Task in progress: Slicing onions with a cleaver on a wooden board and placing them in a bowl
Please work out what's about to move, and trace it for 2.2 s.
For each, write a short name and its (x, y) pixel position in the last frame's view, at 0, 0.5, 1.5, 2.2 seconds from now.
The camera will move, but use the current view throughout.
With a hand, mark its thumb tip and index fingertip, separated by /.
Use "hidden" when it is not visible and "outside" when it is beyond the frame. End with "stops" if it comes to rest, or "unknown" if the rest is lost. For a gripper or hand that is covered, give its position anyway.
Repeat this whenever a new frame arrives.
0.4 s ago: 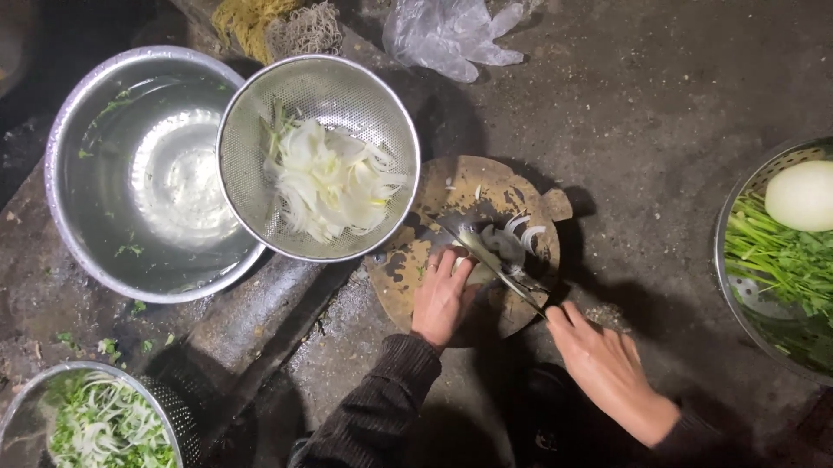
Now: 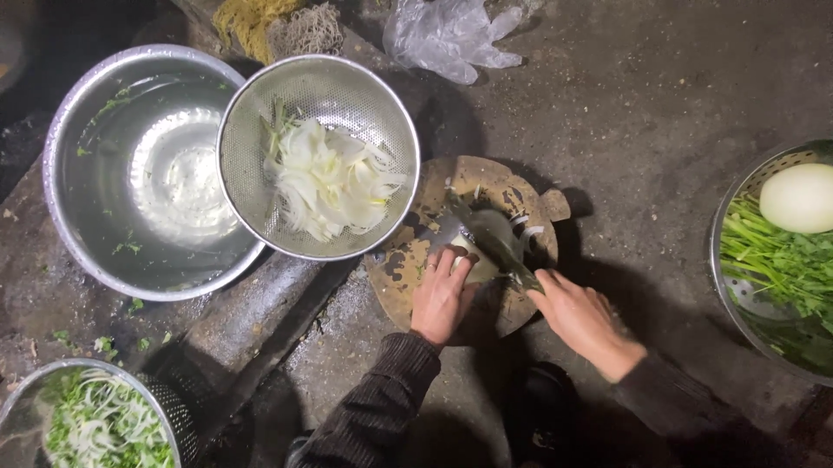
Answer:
metal cleaver: (489, 239) (481, 250) (483, 245) (471, 245)
right hand: (533, 298)/(536, 282) (528, 308)/(523, 293) (518, 295)/(520, 278) (517, 299)/(517, 288)

